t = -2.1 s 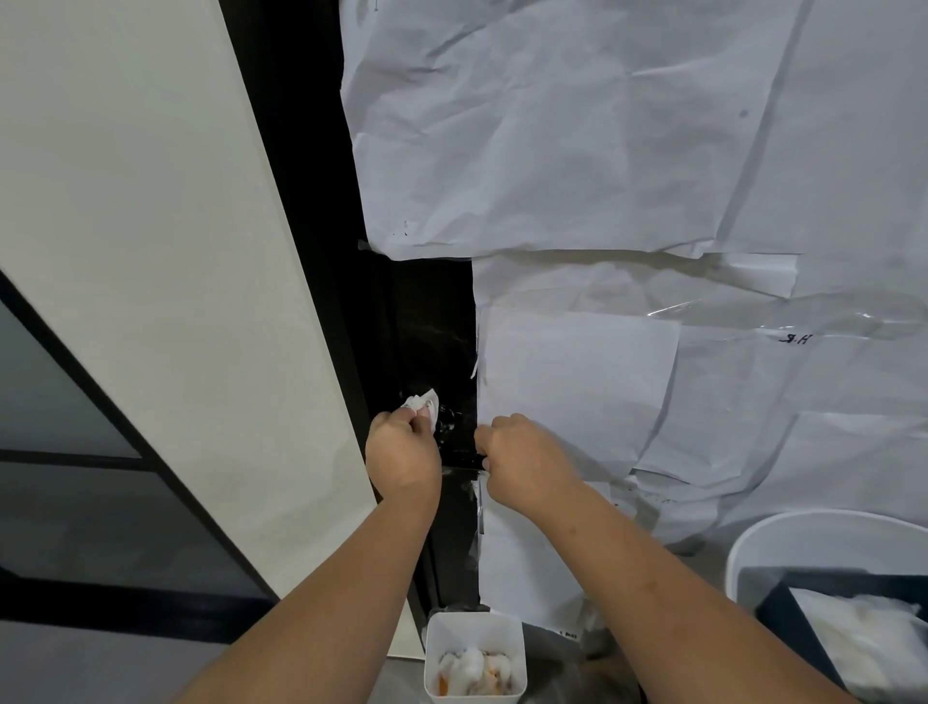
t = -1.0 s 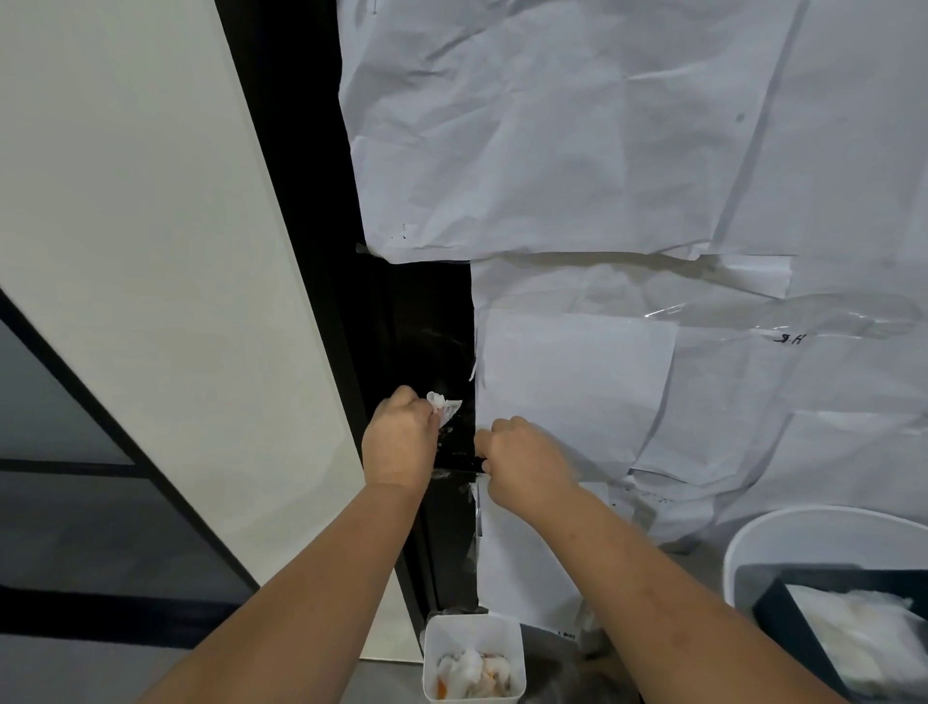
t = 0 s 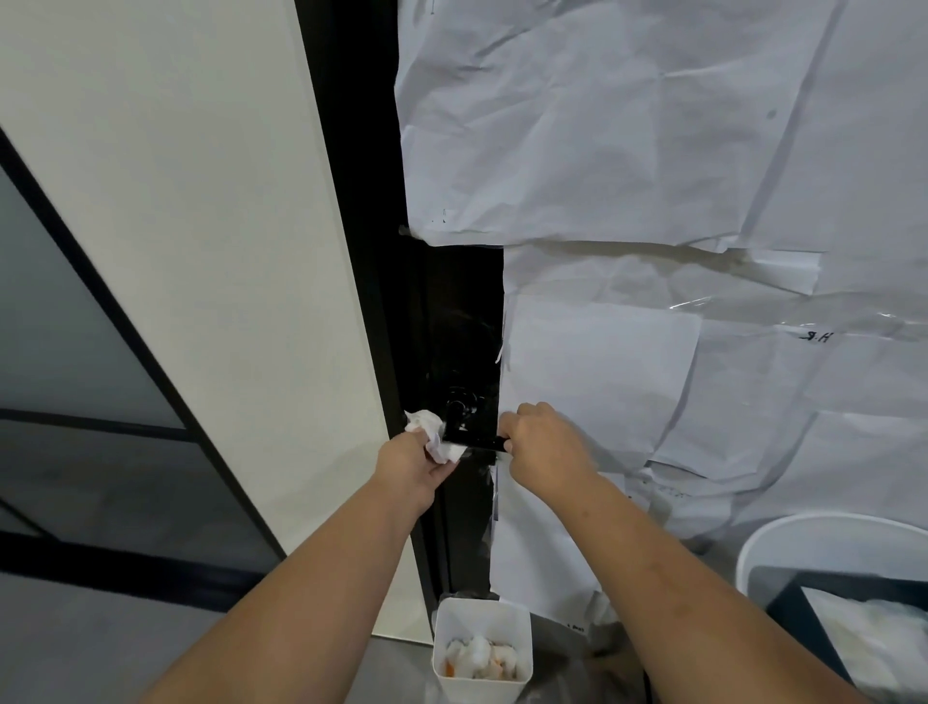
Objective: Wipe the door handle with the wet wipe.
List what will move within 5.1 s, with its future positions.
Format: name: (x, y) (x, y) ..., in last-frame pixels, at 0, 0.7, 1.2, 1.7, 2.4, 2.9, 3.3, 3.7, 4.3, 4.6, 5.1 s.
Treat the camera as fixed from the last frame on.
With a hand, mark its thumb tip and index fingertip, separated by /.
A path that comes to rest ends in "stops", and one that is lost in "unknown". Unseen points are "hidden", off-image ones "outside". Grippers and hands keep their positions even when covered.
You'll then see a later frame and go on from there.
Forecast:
crumpled white wet wipe: (435, 435) (459, 410) (472, 419) (437, 384) (443, 390) (467, 382) (460, 380) (457, 403) (452, 409) (457, 413) (473, 364)
left hand: (431, 435)/(433, 429) (466, 400)/(454, 407) (456, 409)/(462, 412) (426, 392)/(431, 383) (422, 414)/(439, 383) (447, 393)/(463, 374) (442, 395)/(452, 374) (430, 415)/(449, 402) (436, 410)/(434, 389) (424, 399)/(421, 378) (401, 368)/(378, 351)
right hand: (518, 442)/(505, 434) (515, 442)/(506, 434) (514, 439)/(505, 432) (520, 442)/(508, 438) (517, 441)/(506, 432) (517, 442)/(506, 431) (513, 444)/(505, 432) (515, 440)/(505, 431) (478, 406)/(474, 400) (469, 397)/(468, 388) (490, 373)/(476, 352)

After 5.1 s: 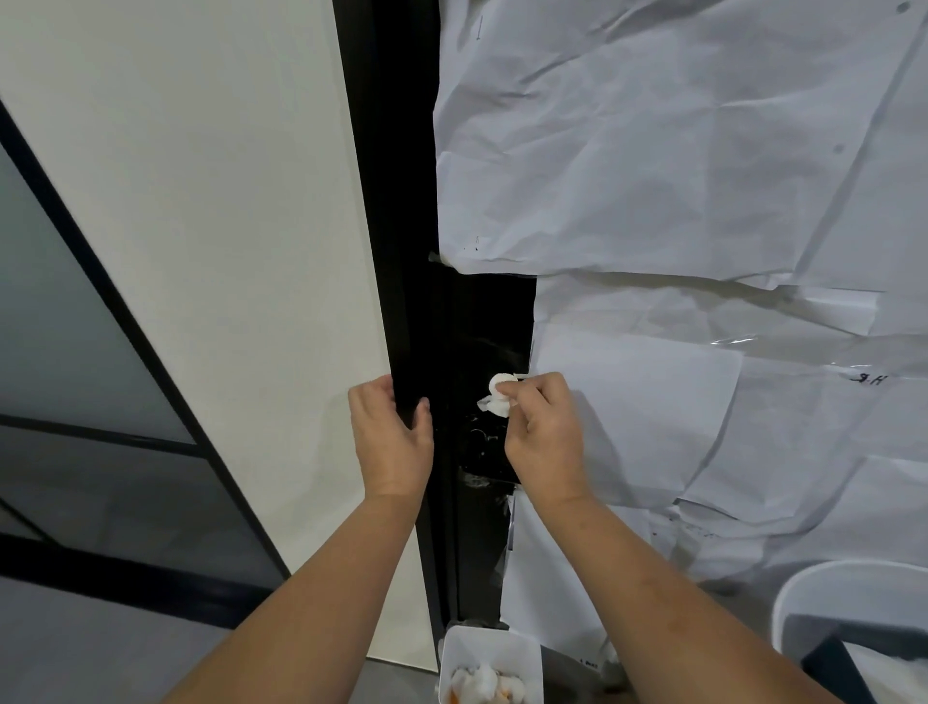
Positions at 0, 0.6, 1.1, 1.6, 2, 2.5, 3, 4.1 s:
crumpled white wet wipe: (499, 395) (464, 399) (490, 397) (491, 381) (462, 374) (445, 405) (472, 417) (478, 420)
right hand: (516, 405)/(502, 383) (471, 452)/(455, 401) (497, 453)/(485, 404) (498, 443)/(488, 394) (475, 436)/(457, 386) (458, 456)/(436, 423) (478, 445)/(476, 443) (485, 457)/(476, 419)

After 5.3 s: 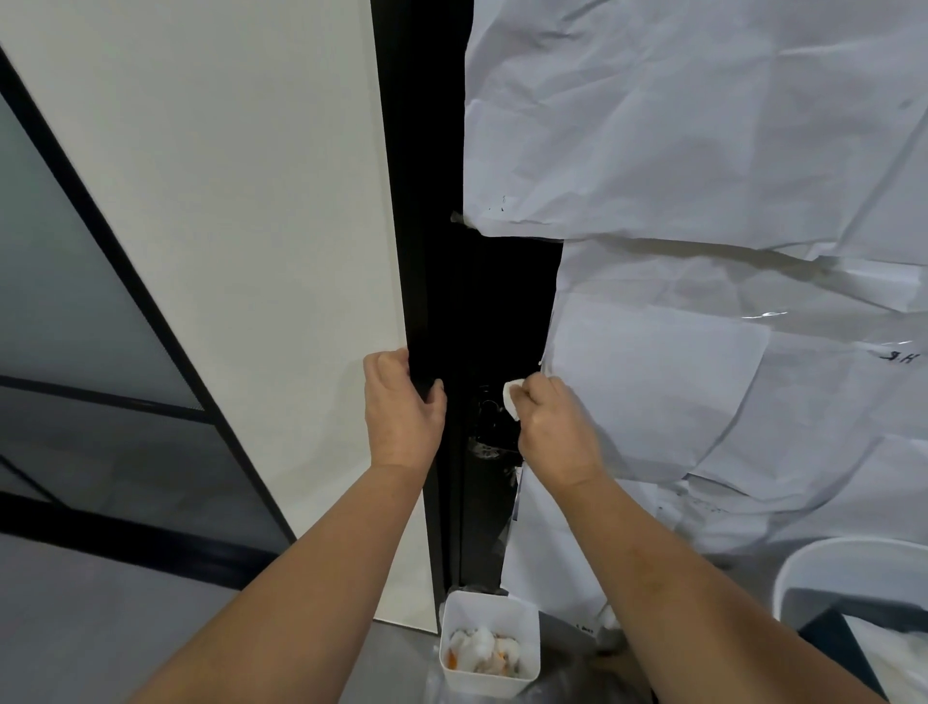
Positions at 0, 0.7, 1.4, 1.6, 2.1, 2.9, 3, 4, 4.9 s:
crumpled white wet wipe: (512, 396) (486, 396) (469, 387) (475, 395) (522, 413) (492, 424) (495, 422) (466, 455) (494, 424)
left hand: (439, 378)/(414, 356) (438, 379)/(416, 355) (437, 382)/(413, 357) (438, 383)/(414, 358) (439, 390)/(442, 364) (477, 412)/(463, 419) (479, 415)/(463, 414) (439, 462)/(444, 459) (477, 412)/(484, 418)
right hand: (545, 429)/(523, 409) (511, 428)/(497, 409) (491, 415)/(474, 380) (502, 421)/(481, 387) (529, 407)/(511, 399) (507, 410)/(500, 406) (510, 404)/(504, 402) (542, 412)/(522, 407) (541, 423)/(524, 415)

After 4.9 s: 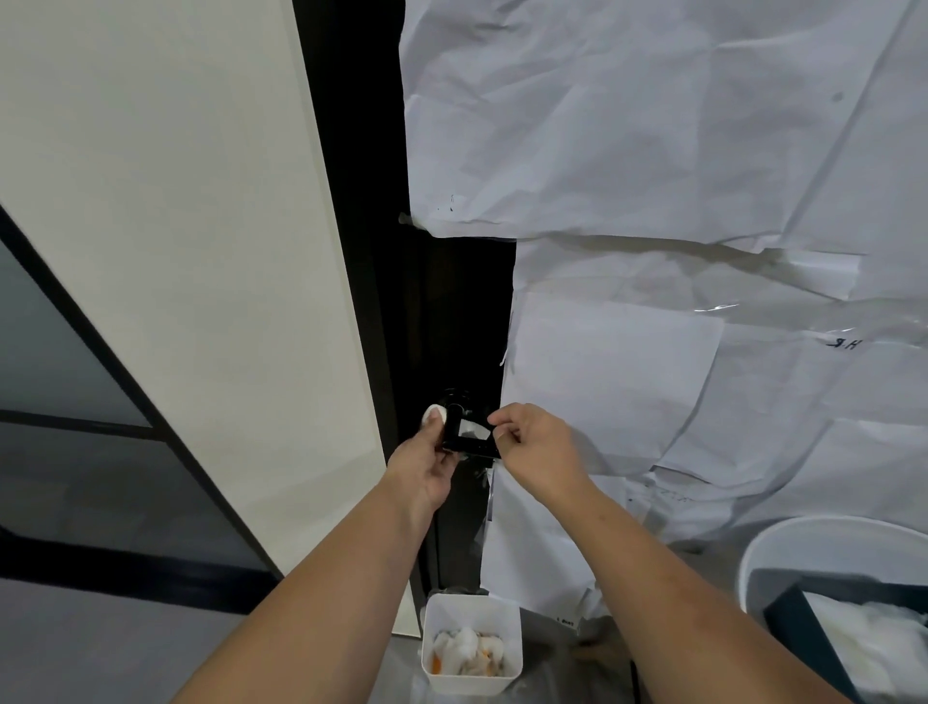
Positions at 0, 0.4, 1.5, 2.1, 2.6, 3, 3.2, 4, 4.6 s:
crumpled white wet wipe: (461, 427) (471, 427) (474, 427) (448, 425) (445, 406) (456, 401) (460, 399) (446, 432) (474, 427)
left hand: (443, 415)/(451, 421) (462, 427)/(471, 429) (468, 420)/(460, 417) (440, 413)/(446, 419) (443, 415)/(442, 428) (445, 415)/(447, 415) (456, 405)/(453, 405) (449, 457)/(460, 435) (482, 431)/(477, 430)
right hand: (507, 424)/(489, 417) (505, 426)/(489, 419) (507, 438)/(510, 446) stops

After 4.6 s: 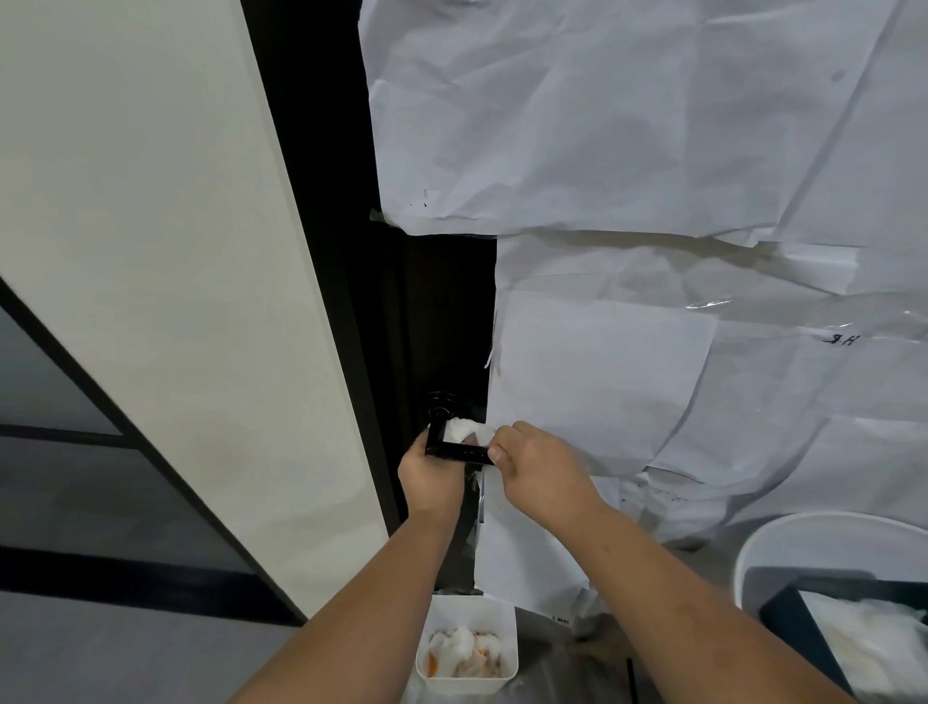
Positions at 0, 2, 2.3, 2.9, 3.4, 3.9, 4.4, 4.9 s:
crumpled white wet wipe: (461, 431) hidden (397, 400) (361, 422) (357, 395) (415, 344) (432, 346) (441, 278)

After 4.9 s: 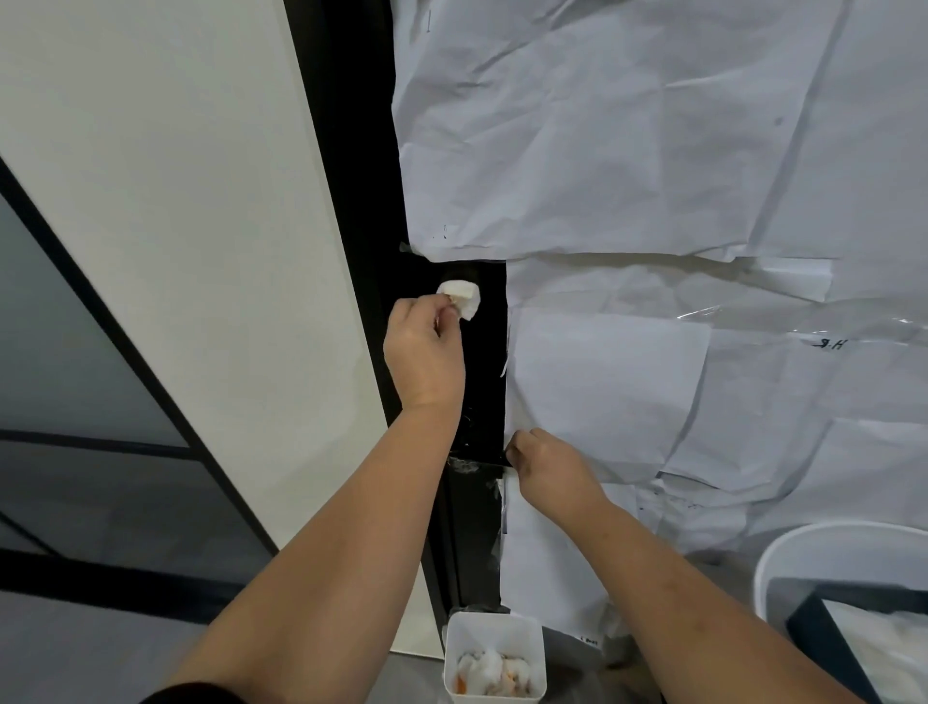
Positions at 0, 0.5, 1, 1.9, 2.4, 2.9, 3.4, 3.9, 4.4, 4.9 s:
crumpled white wet wipe: (460, 298) (458, 400) (466, 451) (489, 430) (442, 435) (435, 424) (442, 408) (486, 394) (446, 400) (444, 414)
left hand: (446, 310)/(448, 303) (445, 406)/(445, 395) (479, 465)/(467, 449) (492, 441)/(487, 445) (458, 443)/(449, 441) (446, 425)/(444, 424) (440, 418)/(452, 399) (409, 394)/(377, 382) stops
right hand: (519, 452)/(515, 459) (517, 449)/(518, 458) (515, 446)/(517, 457) (512, 447)/(514, 453) (512, 444)/(515, 455) (514, 444)/(514, 454) (493, 422)/(485, 403) (517, 383)/(509, 376) (469, 394)/(462, 382) (471, 436)/(451, 402)

